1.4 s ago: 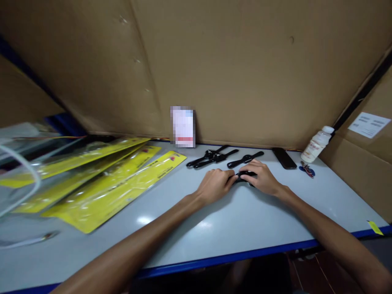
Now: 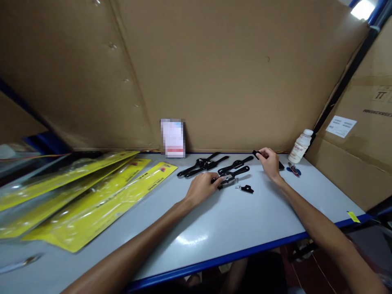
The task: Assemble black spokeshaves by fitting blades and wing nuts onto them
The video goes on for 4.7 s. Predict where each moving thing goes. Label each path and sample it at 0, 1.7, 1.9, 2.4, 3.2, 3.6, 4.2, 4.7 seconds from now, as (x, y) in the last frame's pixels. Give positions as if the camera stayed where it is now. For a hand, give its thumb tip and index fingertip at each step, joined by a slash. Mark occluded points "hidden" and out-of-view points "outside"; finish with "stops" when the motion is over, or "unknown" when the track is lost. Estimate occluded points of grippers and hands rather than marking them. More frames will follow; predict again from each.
black spokeshave: (228, 177) hidden (266, 157) (265, 163) (256, 165) stops
black spokeshave: (210, 165) (210, 165) (210, 165) (211, 165) (207, 169) (205, 168) (217, 166) (228, 171)
small black cap iron: (257, 154) (241, 176) (241, 176) (241, 176) (241, 176) (241, 176) hidden hidden
left hand: (224, 177)/(220, 187) (190, 167)/(195, 165) (186, 168)/(187, 169) (201, 169)/(202, 170) (202, 176)/(199, 179) (202, 175)/(199, 176) (214, 172)/(212, 174) (220, 184)/(224, 179)

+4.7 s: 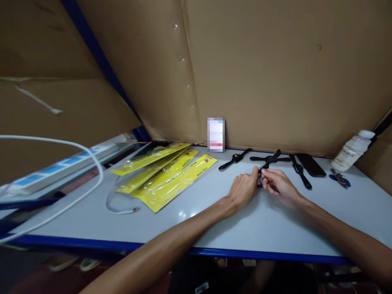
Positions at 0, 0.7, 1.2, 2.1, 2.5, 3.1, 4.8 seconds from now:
black spokeshave: (262, 170) (257, 174) (260, 176) stops
left hand: (253, 181)/(256, 177) (256, 175)/(255, 180) (255, 177)/(254, 181) (255, 177)/(254, 182) (255, 178)/(254, 183) (255, 178)/(254, 183) (256, 179)/(257, 185)
right hand: (260, 168)/(262, 177) (265, 175)/(257, 173) (267, 176)/(255, 176) (269, 177)/(257, 177) (270, 175)/(258, 175) (269, 176)/(258, 178) (265, 180)/(260, 181)

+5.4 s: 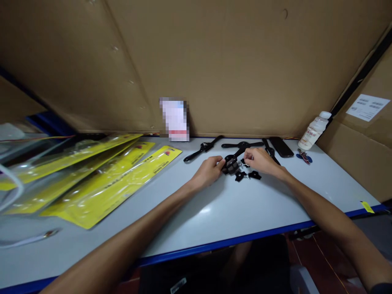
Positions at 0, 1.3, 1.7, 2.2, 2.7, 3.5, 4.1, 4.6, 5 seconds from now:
black spokeshave: (270, 152) (270, 152) (270, 152) (271, 153) (269, 156) (249, 152) (243, 150) (241, 147) (240, 147)
black spokeshave: hidden (223, 152) (241, 145) (234, 142) stops
right hand: (248, 160)/(245, 162) (249, 155)/(243, 153) (246, 156)/(242, 152) (268, 150)/(272, 151) (274, 163)/(278, 165) (261, 153)/(256, 151) (249, 156)/(243, 154) (247, 150)/(244, 148) (250, 145)/(249, 152)

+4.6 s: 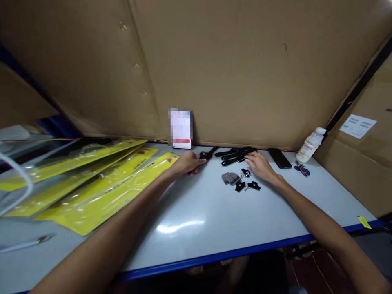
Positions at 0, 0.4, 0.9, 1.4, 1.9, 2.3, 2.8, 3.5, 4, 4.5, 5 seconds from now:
black spokeshave: (205, 156) (211, 150) (234, 168) (235, 169) stops
left hand: (208, 161)/(200, 167) (217, 156)/(209, 158) (228, 178)/(234, 174) (232, 176)/(235, 175) (233, 174)/(231, 178) (234, 174)/(230, 178) (233, 175)/(230, 179) (232, 175)/(230, 179) (232, 175)/(229, 179) (233, 176)/(231, 180) (233, 173)/(229, 177)
right hand: (246, 160)/(243, 158) (250, 156)/(249, 162) (236, 162)/(237, 174) (237, 169)/(242, 174) (244, 170)/(235, 169) (244, 171)/(233, 169) (245, 171)/(233, 172) (246, 171)/(233, 173) (247, 173)/(235, 176) (238, 174)/(234, 173) (242, 166)/(242, 168)

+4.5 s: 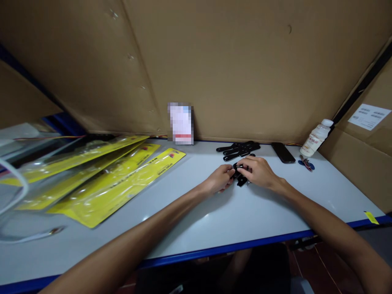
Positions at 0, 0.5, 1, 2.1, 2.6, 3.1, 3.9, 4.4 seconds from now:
black spokeshave: (237, 168) (237, 167) (239, 170) (242, 170) (244, 169) (207, 148) (209, 150) (212, 149)
small black cap iron: hidden hidden hidden (246, 165) (254, 151) (261, 162) (258, 164) (255, 166)
left hand: (235, 171)/(233, 175) (235, 168)/(231, 172) (237, 171)/(232, 173) (238, 170)/(234, 177) (242, 166)/(233, 174) (211, 153)/(207, 155) (202, 154)/(206, 147) (250, 177)/(234, 186)
right hand: (241, 169)/(237, 168) (245, 160)/(245, 162) (242, 165)/(243, 167) (243, 167)/(241, 166) (253, 149)/(255, 152) (259, 160)/(262, 160) (237, 164)/(242, 174) (241, 173)/(242, 193)

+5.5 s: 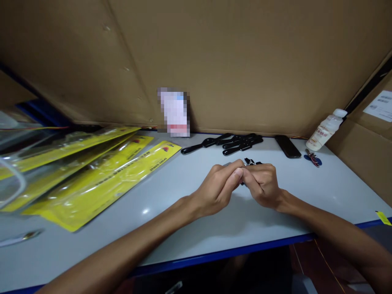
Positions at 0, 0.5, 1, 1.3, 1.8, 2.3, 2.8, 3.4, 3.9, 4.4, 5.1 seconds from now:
black spokeshave: (244, 145) (244, 145) (244, 145) (244, 145) (244, 145) (244, 145) (244, 145) (244, 145) (243, 145) (223, 141) (227, 158)
left hand: (243, 169)/(236, 187) (249, 177)/(241, 189) (251, 183)/(242, 190) (247, 176)/(241, 188) (240, 169)/(243, 171) (239, 165)/(243, 164) (241, 170)/(253, 156) (234, 153)/(232, 151) (242, 151)/(238, 152) (228, 145)/(218, 157) (230, 162)/(226, 180)
right hand: (242, 169)/(244, 191) (243, 171)/(238, 186) (243, 174)/(240, 186) (243, 170)/(245, 188) (248, 161)/(261, 185) (244, 160)/(255, 184) (249, 148)/(257, 173) (269, 137)/(265, 143) (272, 142)/(267, 146) (266, 147)/(265, 151) (240, 154)/(240, 169)

